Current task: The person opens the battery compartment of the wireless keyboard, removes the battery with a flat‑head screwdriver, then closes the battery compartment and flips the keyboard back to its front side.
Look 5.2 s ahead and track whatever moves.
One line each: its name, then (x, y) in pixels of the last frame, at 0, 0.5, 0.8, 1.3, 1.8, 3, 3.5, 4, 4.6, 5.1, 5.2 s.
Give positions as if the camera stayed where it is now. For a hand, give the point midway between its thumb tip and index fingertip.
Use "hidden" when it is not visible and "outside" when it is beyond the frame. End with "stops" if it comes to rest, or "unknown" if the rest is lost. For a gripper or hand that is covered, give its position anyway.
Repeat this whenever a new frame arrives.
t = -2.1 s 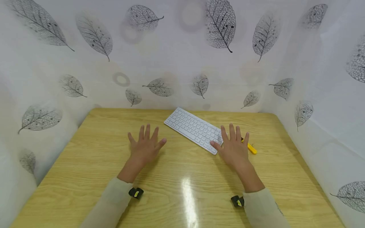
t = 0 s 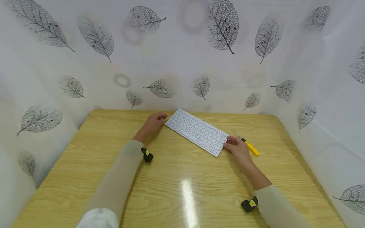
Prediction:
white wireless keyboard: (197, 132) (197, 132) (197, 132) (196, 132) (196, 132) (194, 137) (194, 139) (193, 141) (193, 143) (191, 147) (190, 148)
left hand: (166, 118) (169, 116) (172, 115) (173, 115) (173, 115) (167, 123) (165, 128) (164, 132) (162, 137) (159, 143) (158, 144)

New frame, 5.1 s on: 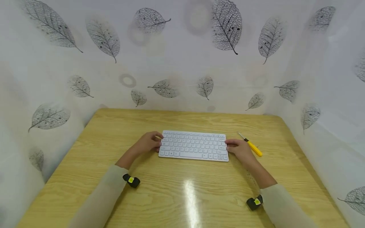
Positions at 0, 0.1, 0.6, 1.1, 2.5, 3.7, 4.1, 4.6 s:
left hand: (162, 142) (161, 143) (160, 146) (159, 147) (160, 140) (162, 129) (165, 125) (169, 121)

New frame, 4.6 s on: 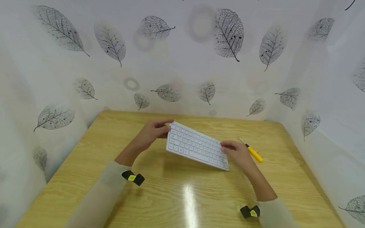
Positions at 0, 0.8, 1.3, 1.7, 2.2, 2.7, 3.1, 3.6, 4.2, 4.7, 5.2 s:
white wireless keyboard: (197, 146) (193, 138) (189, 133) (192, 141) (196, 140) (199, 137) (201, 137) (205, 137) (211, 137) (220, 137) (228, 140)
left hand: (172, 124) (181, 117) (182, 113) (185, 104) (192, 102) (198, 102) (201, 102) (205, 106) (211, 116) (216, 127) (217, 140)
right hand: (221, 146) (183, 134) (179, 129) (178, 123) (188, 120) (196, 117) (200, 116) (209, 117) (221, 118) (236, 121) (252, 124)

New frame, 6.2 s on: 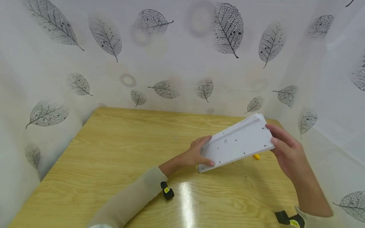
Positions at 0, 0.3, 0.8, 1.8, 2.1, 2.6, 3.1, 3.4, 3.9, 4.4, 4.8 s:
white wireless keyboard: (236, 143) (238, 144) (230, 145) (203, 149) (198, 149) (193, 150) (191, 151) stops
left hand: (213, 149) (213, 150) (206, 148) (182, 147) (179, 146) (175, 146) stops
right hand: (270, 133) (273, 136) (264, 139) (232, 150) (228, 152) (221, 154) (219, 157) (219, 158) (219, 159) (220, 147) (217, 142)

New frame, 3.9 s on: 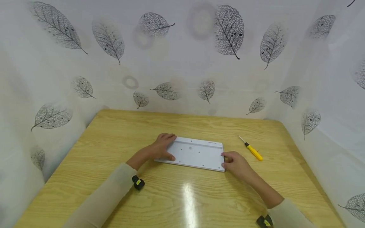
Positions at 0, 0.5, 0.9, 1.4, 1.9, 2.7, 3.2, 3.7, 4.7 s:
right hand: (222, 160) (222, 148) (219, 143) stops

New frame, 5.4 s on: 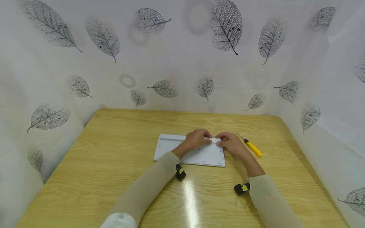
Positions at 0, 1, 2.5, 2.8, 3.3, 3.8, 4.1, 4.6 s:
small white battery cover: (212, 140) (211, 140) (203, 133) (196, 130) (186, 127) (179, 127) (176, 127) (175, 125)
left hand: (211, 140) (212, 140) (202, 132) (194, 129) (184, 126) (177, 126) (174, 126) (174, 125)

